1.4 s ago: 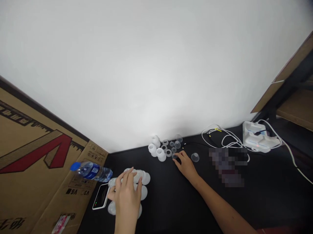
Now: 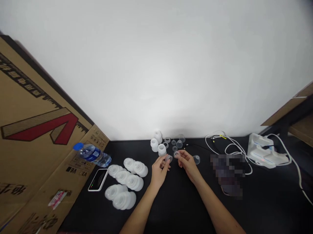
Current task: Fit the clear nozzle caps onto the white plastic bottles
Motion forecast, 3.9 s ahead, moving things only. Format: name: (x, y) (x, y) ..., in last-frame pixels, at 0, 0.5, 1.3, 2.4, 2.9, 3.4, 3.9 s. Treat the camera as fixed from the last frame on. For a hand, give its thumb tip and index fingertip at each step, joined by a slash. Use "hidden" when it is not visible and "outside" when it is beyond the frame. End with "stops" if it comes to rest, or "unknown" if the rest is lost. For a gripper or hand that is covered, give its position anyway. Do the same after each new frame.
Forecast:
clear silicone nozzle: (177, 155) (172, 162) (174, 162) (172, 163) (173, 163) (169, 160) (172, 158)
left hand: (170, 160)/(169, 155) (168, 159)/(168, 154) (173, 168)/(177, 159) (169, 166)/(171, 162) (169, 166)/(172, 163) (166, 163)/(168, 159) (166, 164)/(166, 155)
right hand: (177, 155)/(177, 153) (172, 161)/(173, 161) (175, 162)/(174, 161) (174, 165)/(169, 157) (174, 163)/(169, 158) (173, 160)/(172, 150) (173, 158)/(174, 159)

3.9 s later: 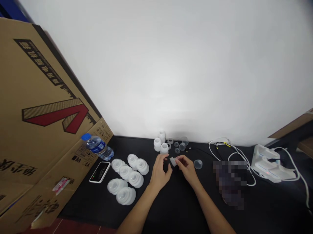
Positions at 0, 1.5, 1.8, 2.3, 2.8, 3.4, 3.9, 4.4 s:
white plastic bottle: (164, 150) (167, 160) (168, 160) (169, 158) (169, 157) (163, 158) (163, 160) (166, 160)
translucent screw ring: (173, 161) (176, 158) (176, 158) (179, 155) (179, 155) (172, 161) (172, 162) (177, 161)
clear silicone nozzle: (175, 160) (178, 157) (178, 157) (181, 155) (182, 155) (176, 162) (175, 162) (180, 162)
left hand: (168, 164)/(169, 156) (169, 162)/(166, 152) (172, 164)/(167, 154) (170, 161)/(169, 153) (168, 159)/(163, 151) (160, 153)/(159, 153) (160, 152)/(157, 157) (167, 156)/(162, 155)
right hand: (176, 159)/(176, 161) (179, 157)/(179, 157) (179, 156)/(179, 157) (182, 155)/(181, 155) (183, 155)/(182, 154) (175, 163)/(175, 161) (175, 164)/(175, 165) (180, 157)/(180, 169)

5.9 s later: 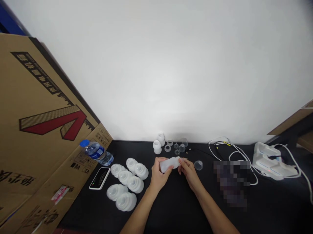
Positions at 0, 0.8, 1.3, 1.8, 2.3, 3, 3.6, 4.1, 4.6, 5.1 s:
translucent screw ring: (178, 161) (167, 155) (166, 154) (163, 153) (174, 156) (175, 158) (175, 158) (174, 158) (174, 161) (176, 161)
clear silicone nozzle: (180, 161) (167, 152) (166, 152) (162, 151) (178, 152) (179, 157) (178, 157) (178, 157) (177, 161) (180, 159)
clear dome cap: (199, 165) (196, 161) (187, 162) (177, 167) (183, 163) (181, 157) (179, 157) (179, 157) (178, 161) (180, 160)
left hand: (171, 165)/(165, 161) (171, 166)/(164, 154) (170, 165)/(162, 154) (167, 162)/(161, 156) (171, 164)/(167, 158) (166, 160)/(160, 154) (163, 159)/(161, 156) (164, 159)/(162, 157) (163, 160)/(161, 158) (166, 163)/(164, 160)
right hand: (179, 159)/(177, 164) (191, 155)/(191, 154) (184, 161)/(181, 156) (176, 170)/(172, 158) (185, 155)/(183, 156) (186, 155)/(185, 154) (183, 157)/(182, 156) (180, 160)/(182, 159) (179, 162)/(184, 163) (182, 158)/(187, 163)

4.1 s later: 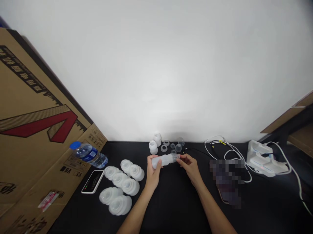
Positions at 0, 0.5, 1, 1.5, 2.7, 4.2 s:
white plastic bottle: (162, 161) (160, 163) (163, 164) (172, 160) (144, 178) (144, 178)
translucent screw ring: (171, 159) (170, 161) (172, 161) (178, 155) (142, 175) (142, 175)
clear silicone nozzle: (175, 157) (173, 161) (176, 160) (181, 152) (141, 174) (141, 174)
clear dome cap: (175, 157) (174, 161) (176, 160) (181, 152) (141, 175) (141, 175)
translucent screw ring: (164, 148) (164, 148) (164, 148) (164, 148) (164, 148) (167, 158)
left hand: (160, 160)/(158, 158) (159, 160)/(157, 159) (162, 164)/(160, 160) (171, 168)/(170, 158) unknown
right hand: (177, 160)/(178, 159) (175, 162)/(180, 163) (178, 158)/(183, 163) (173, 163)/(173, 158) (153, 183)/(152, 165) (174, 158)/(173, 155)

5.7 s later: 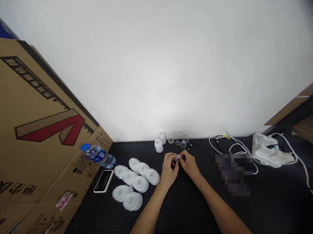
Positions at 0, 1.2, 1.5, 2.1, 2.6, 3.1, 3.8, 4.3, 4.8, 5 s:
white plastic bottle: (158, 146) (159, 145) (170, 154) (171, 154) (171, 153) (169, 153) (167, 154) stops
translucent screw ring: (177, 158) (182, 155) (182, 154) (187, 152) (182, 148) (179, 151) (177, 153) stops
clear silicone nozzle: (179, 157) (182, 157) (183, 156) (188, 154) (184, 148) (182, 150) (181, 153) stops
left hand: (177, 161)/(178, 157) (164, 147)/(155, 142) (173, 157)/(169, 151) (171, 157)/(167, 153) (169, 156)/(165, 151) (164, 154)/(160, 150) (161, 153)/(161, 152) (167, 154)/(161, 152) stops
right hand: (180, 157)/(179, 158) (182, 155)/(177, 153) (182, 154)/(178, 151) (185, 152)/(182, 149) (185, 148)/(183, 144) (182, 151)/(181, 148) (181, 155)/(181, 152) (181, 154)/(182, 152) (182, 154)/(182, 154) (182, 153)/(184, 156)

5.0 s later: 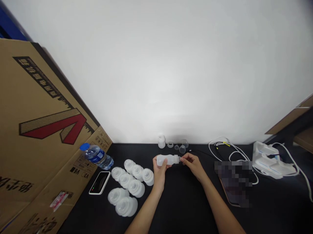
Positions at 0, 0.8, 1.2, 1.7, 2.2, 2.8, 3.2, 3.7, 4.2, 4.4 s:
right hand: (181, 158)/(182, 161) (180, 161)/(180, 157) (180, 162)/(179, 159) (181, 159)/(182, 163) (181, 155)/(184, 168) (183, 155)/(185, 167) (182, 155)/(186, 167) (181, 156)/(183, 165) (180, 159)/(179, 154) (178, 163)/(176, 156)

